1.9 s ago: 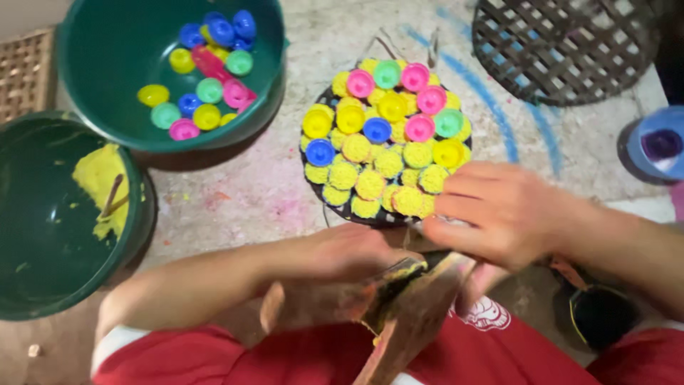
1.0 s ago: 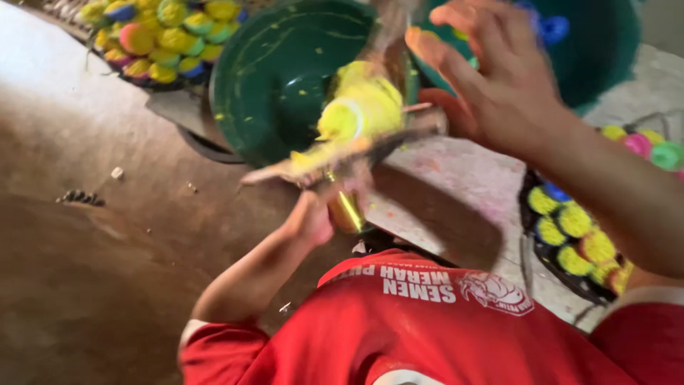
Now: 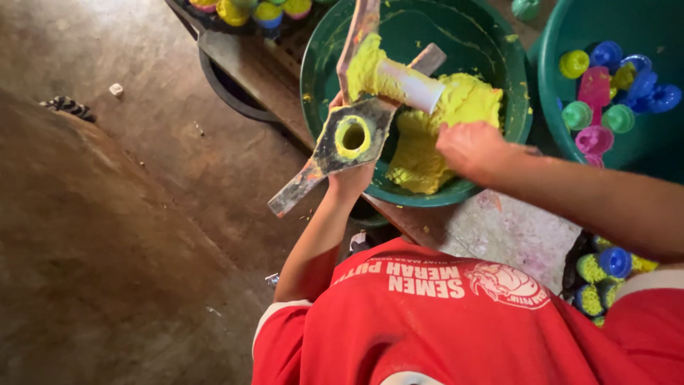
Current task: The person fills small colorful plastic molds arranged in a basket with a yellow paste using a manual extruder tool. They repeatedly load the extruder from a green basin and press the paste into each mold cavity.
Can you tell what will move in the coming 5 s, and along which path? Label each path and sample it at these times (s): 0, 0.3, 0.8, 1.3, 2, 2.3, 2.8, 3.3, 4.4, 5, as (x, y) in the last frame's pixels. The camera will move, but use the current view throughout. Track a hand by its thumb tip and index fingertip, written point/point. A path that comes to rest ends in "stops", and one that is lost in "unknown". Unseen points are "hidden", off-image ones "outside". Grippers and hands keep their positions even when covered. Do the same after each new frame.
wooden-handled paste extruder press: (358, 120) (356, 105) (412, 141) (400, 143) (412, 156) (396, 136) (388, 124) (409, 114) (352, 49) (618, 281)
wooden spatula stick: (486, 150) (486, 162) (598, 90) (603, 140) (542, 180) (578, 142) (562, 154) (596, 152) (508, 169) (526, 106)
left hand: (387, 125)/(359, 92) (381, 108)/(359, 81) (420, 165)/(417, 113) (413, 161)/(408, 118) (429, 177)/(433, 123) (398, 152)/(404, 100) (404, 145)/(406, 85) (399, 125)/(410, 75) (386, 83)/(377, 65) (551, 279)/(569, 258)
right hand: (452, 146)/(453, 138) (467, 169)/(447, 165) (520, 137)/(512, 125) (581, 174)/(571, 165) (481, 185)/(481, 171) (591, 175)/(572, 168) (589, 184)/(585, 175) (517, 160)/(512, 142) (492, 175)/(488, 146) outside

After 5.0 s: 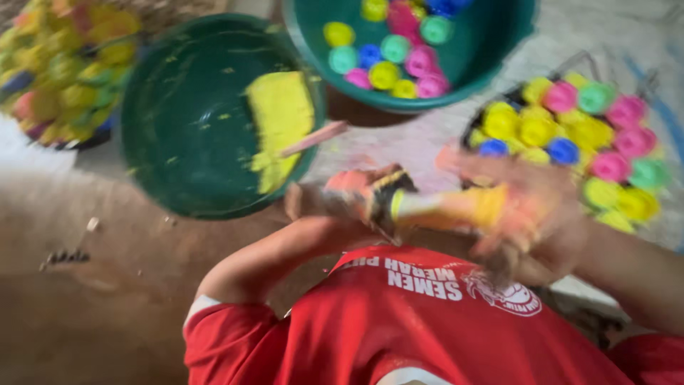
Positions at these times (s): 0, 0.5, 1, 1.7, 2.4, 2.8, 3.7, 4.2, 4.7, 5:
wooden-handled paste extruder press: (417, 209) (562, 158) (623, 140) (624, 104) (621, 98) (637, 96) (650, 97) (648, 83) (644, 80) (648, 69)
left hand: (401, 227)/(402, 201) (526, 198)/(560, 156) (569, 40)/(624, 19) (562, 2)/(577, 10) outside/(585, 8) outside/(594, 9) outside/(619, 5) outside/(606, 5) outside/(603, 5) outside
right hand: (479, 243)/(480, 223) (648, 209)/(599, 155) outside/(633, 205) (666, 135)/(620, 176) (666, 121)/(620, 169) (679, 118)/(639, 171) outside/(640, 154) outside/(662, 157) (678, 103)/(652, 147) (673, 92)/(653, 127)

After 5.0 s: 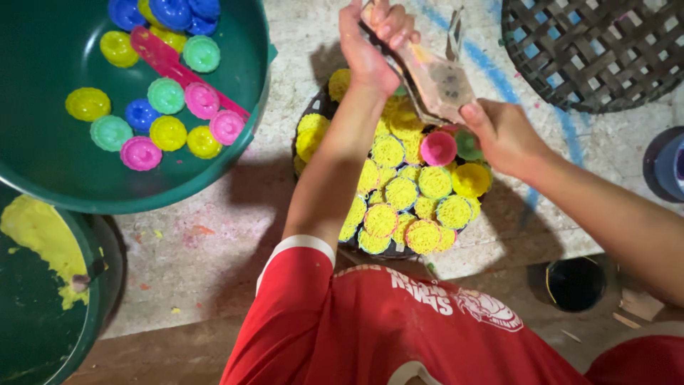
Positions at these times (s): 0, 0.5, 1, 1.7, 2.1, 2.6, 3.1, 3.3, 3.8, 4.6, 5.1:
wooden-handled paste extruder press: (440, 86) (444, 86) (451, 77) (342, 201) outside outside outside outside outside outside outside
wooden spatula stick: (80, 283) (80, 283) (80, 283) (80, 283) (80, 283) (80, 283) (208, 293) (212, 249) (199, 307) (241, 288) (209, 305)
left hand: (362, 2)/(377, 27) outside/(382, 22) (388, 48)/(409, 69) (330, 187)/(312, 132) outside outside outside outside outside outside outside
right hand: (467, 105)/(468, 128) (473, 100)/(473, 118) (485, 103)/(486, 126) (429, 246)/(437, 187) outside outside outside outside/(139, 384) outside outside outside

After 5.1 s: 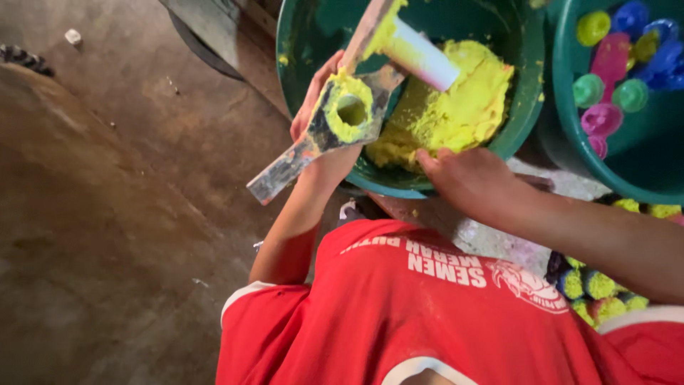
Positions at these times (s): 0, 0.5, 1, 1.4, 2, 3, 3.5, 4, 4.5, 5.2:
wooden-handled paste extruder press: (355, 98) (355, 77) (438, 129) (400, 77) (435, 71) (436, 124) (442, 117) (428, 78) (416, 47) (601, 229)
wooden spatula stick: (470, 171) (549, 147) (556, 160) (556, 131) (486, 154) (565, 161) (588, 174) (501, 117) (473, 151) (553, 131)
left hand: (375, 100)/(342, 51) (379, 90)/(352, 47) (436, 156)/(449, 106) (423, 106)/(412, 54) (443, 85)/(447, 36) (438, 157)/(455, 104) (432, 141)/(453, 94) (432, 84)/(423, 31) (415, 61)/(415, 25) (527, 246)/(540, 213)
right hand: (452, 172)/(436, 159) (506, 158)/(484, 145) (500, 168)/(492, 150) (564, 166)/(551, 119) (496, 163)/(495, 132) (507, 173)/(509, 164) (518, 166)/(521, 157) (515, 155)/(514, 118) (483, 156)/(480, 131) outside

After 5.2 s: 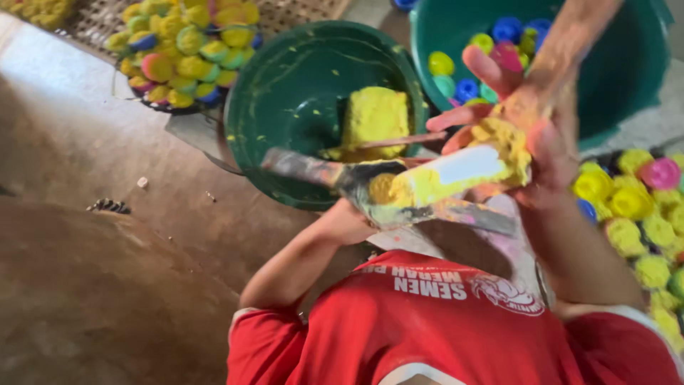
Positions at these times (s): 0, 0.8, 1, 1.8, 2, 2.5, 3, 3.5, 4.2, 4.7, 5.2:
wooden-handled paste extruder press: (427, 184) (605, 252) outside outside outside outside outside (622, 259) (621, 256) (620, 254) (632, 252)
round dark basket of colorful molds: (631, 230) (631, 230) (631, 230) (580, 207) (573, 207) (558, 216) (591, 252) (611, 245) stops
left hand: (412, 220)/(417, 189) (577, 259)/(609, 215) (674, 221)/outside (565, 115)/(555, 118) (548, 133)/(543, 133) (507, 148)/(514, 154) (485, 247)/(490, 243) (587, 159)/(643, 164) (584, 160)/(602, 167) (594, 156)/(610, 167) (606, 156)/(618, 169)
right hand: (535, 128)/(485, 41) (635, 332)/(576, 260) (683, 364)/outside (663, 352)/(683, 339) (666, 344)/(676, 331) outside outside (673, 325)/(598, 325) (658, 298)/(606, 317) (653, 293)/(604, 317) (658, 292)/(615, 322)

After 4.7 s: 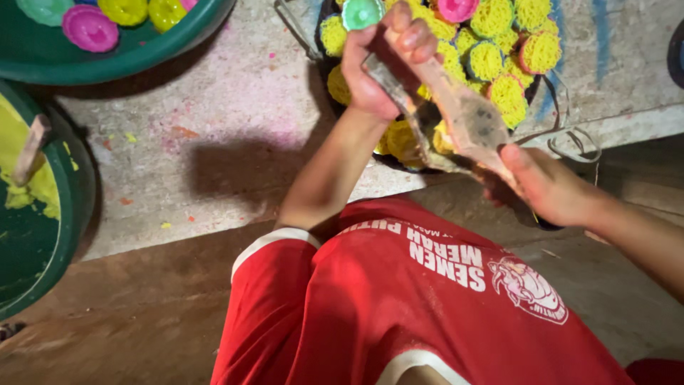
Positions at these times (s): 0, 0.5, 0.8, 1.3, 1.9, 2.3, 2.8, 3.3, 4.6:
wooden-handled paste extruder press: (465, 128) (473, 114) (480, 110) (500, 104) (514, 86) (497, 68) (498, 64) (494, 54) (516, 69)
left hand: (369, 21)/(396, 24) (383, 5)/(406, 17) outside/(417, 8) (413, 112)/(416, 75) outside outside outside outside (394, 137)/(421, 85)
right hand: (510, 145)/(481, 176) (513, 140)/(491, 175) (518, 133)/(496, 167) (536, 144)/(504, 164) (554, 101)/(519, 142) (532, 86)/(525, 129) (532, 79)/(526, 120) (525, 72)/(517, 100) (532, 136)/(518, 120)

